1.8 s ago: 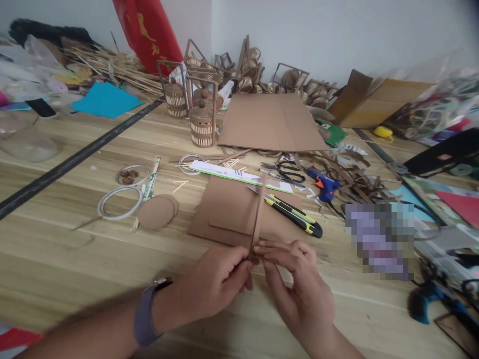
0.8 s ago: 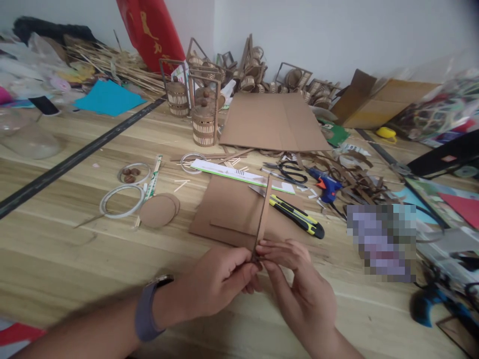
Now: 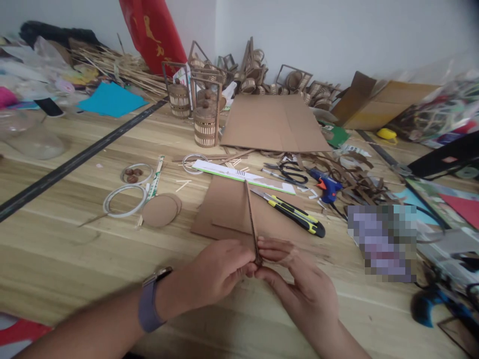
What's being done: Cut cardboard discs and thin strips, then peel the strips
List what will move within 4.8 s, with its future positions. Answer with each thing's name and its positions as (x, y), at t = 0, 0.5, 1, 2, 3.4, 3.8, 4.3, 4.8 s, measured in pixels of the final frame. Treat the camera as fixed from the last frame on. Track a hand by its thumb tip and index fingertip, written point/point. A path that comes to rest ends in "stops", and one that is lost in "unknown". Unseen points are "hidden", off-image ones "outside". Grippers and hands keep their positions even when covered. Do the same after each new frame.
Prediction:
thin cardboard strip with curling layers: (253, 226) (245, 224) (254, 229) (253, 234) (257, 227) (264, 230) (255, 244) (254, 237)
left hand: (254, 262)/(250, 279) (251, 266)/(249, 279) (272, 285)/(252, 293) (271, 282)/(256, 284) (266, 269)/(259, 287) (251, 267)/(243, 288) (254, 277)/(239, 296) (251, 257)/(241, 275)
right hand: (255, 266)/(258, 257) (261, 264)/(257, 267) (268, 271)/(258, 268) (269, 269)/(261, 268) (269, 269)/(259, 266) (268, 271)/(257, 270) (282, 271)/(270, 280) (264, 263)/(255, 260)

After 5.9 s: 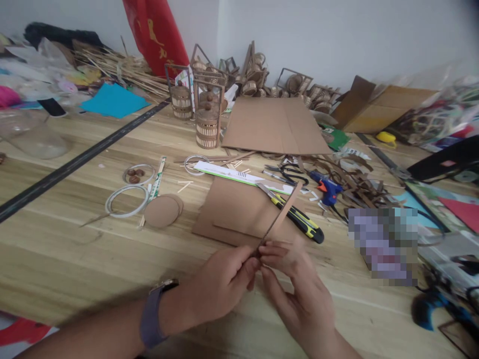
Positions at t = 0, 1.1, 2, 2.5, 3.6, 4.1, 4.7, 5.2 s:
thin cardboard strip with curling layers: (269, 233) (264, 239) (268, 245) (259, 255) (257, 256) (255, 259) (254, 257) (260, 260)
left hand: (259, 258)/(252, 281) (260, 262)/(247, 284) (266, 276)/(255, 290) (267, 276)/(248, 293) (265, 281)/(259, 289) (267, 283)/(262, 285) (264, 284)/(258, 290) (269, 289)/(261, 292)
right hand: (266, 265)/(260, 264) (268, 268)/(265, 265) (279, 274)/(276, 268) (264, 280)/(272, 266) (272, 273)/(273, 261) (271, 278)/(270, 258) (269, 274)/(278, 249) (272, 272)/(279, 269)

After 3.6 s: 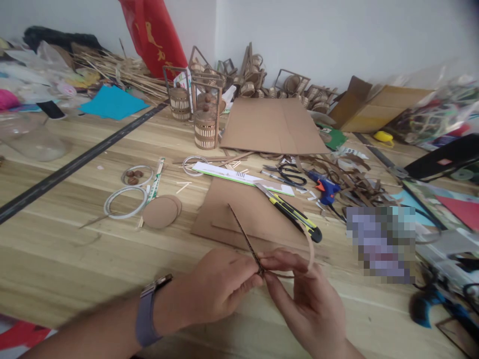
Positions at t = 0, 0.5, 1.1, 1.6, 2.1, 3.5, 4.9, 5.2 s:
thin cardboard strip with curling layers: (254, 255) (253, 258) (252, 257) (257, 259) (251, 255) (245, 248) (258, 255) (258, 249)
left hand: (262, 279)/(256, 288) (264, 281)/(259, 284) (261, 283)/(255, 289) (266, 287)/(259, 290) (261, 280)/(257, 279) (256, 272)/(251, 275) (259, 276)/(249, 286) (258, 268)/(250, 280)
right hand: (269, 272)/(270, 260) (268, 277)/(267, 256) (267, 273)/(275, 247) (269, 271)/(276, 268) (264, 272)/(278, 242) (263, 259)/(272, 240) (269, 263)/(281, 258) (267, 261)/(277, 254)

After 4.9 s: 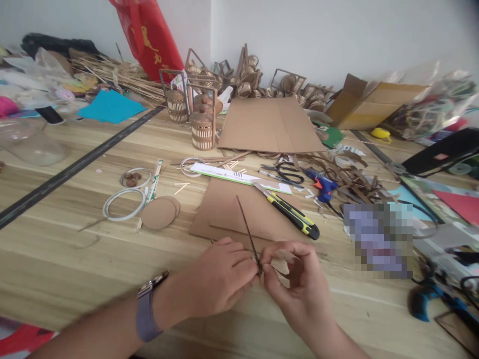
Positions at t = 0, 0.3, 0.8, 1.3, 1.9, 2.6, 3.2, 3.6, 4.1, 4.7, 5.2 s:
thin cardboard strip with curling layers: (255, 253) (255, 247) (253, 239) (233, 229) (267, 230) (236, 217) (232, 217) (232, 216) (245, 220) (249, 221) (266, 227)
left hand: (256, 274)/(247, 284) (255, 266)/(248, 278) (250, 258)/(243, 275) (212, 208)/(201, 228) (275, 276)/(266, 285) (256, 245)/(246, 256) (256, 246)/(244, 257) (258, 246)/(244, 258) (262, 249)/(247, 264) (244, 264)/(240, 278) (239, 265)/(240, 281)
right hand: (265, 261)/(277, 256) (264, 259)/(273, 251) (261, 262)/(256, 261) (268, 253)/(258, 257) (271, 248)/(265, 255) (258, 262)/(250, 258) (256, 259)/(249, 261) (258, 259)/(251, 261) (261, 259)/(259, 272) (257, 259)/(254, 271) (262, 260)/(257, 273)

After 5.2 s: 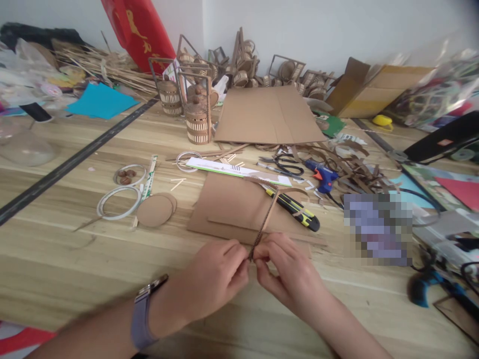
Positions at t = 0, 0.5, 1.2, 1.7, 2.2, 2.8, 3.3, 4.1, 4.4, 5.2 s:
thin cardboard strip with curling layers: (265, 220) (264, 222) (270, 227) (267, 223) (263, 212) (273, 213) (264, 213) (245, 186) (245, 187) (250, 196)
black and yellow utility knife: (293, 206) (293, 206) (293, 206) (293, 206) (293, 206) (293, 206) (293, 206) (298, 198) (296, 233) (277, 262)
left hand: (238, 260)/(239, 276) (257, 265)/(241, 274) (256, 270)/(249, 286) (261, 267)/(246, 283) (246, 252)/(245, 268) (247, 257)/(244, 274) (256, 259)/(247, 279) (235, 221)/(236, 247) (234, 222)/(237, 249) (239, 239)/(237, 260)
right hand: (261, 254)/(256, 267) (261, 257)/(259, 273) (273, 268)/(270, 284) (267, 264)/(262, 279) (257, 256)/(249, 259) (264, 251)/(260, 258) (266, 260)/(260, 263) (296, 213)/(293, 205) (286, 239)/(275, 212) (269, 263)/(252, 221)

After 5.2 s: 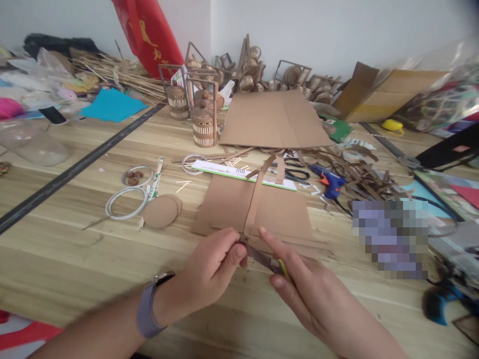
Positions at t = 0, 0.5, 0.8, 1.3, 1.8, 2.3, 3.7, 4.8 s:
black and yellow utility knife: (283, 268) (277, 267) (278, 267) (317, 273) (285, 221) (299, 235) (274, 267) (274, 263)
left hand: (244, 243)/(241, 264) (250, 247)/(243, 269) (248, 247)/(247, 269) (237, 228)/(240, 255) (239, 232)/(239, 259) (240, 232)/(240, 259) (251, 249)/(247, 268) (249, 250)/(240, 271)
right hand: (274, 269)/(257, 226) (273, 268)/(248, 235) (274, 268)/(247, 239) (327, 247)/(302, 254) (288, 219)/(283, 226) (293, 229)/(293, 221) (267, 269)/(253, 242) (267, 263)/(252, 238)

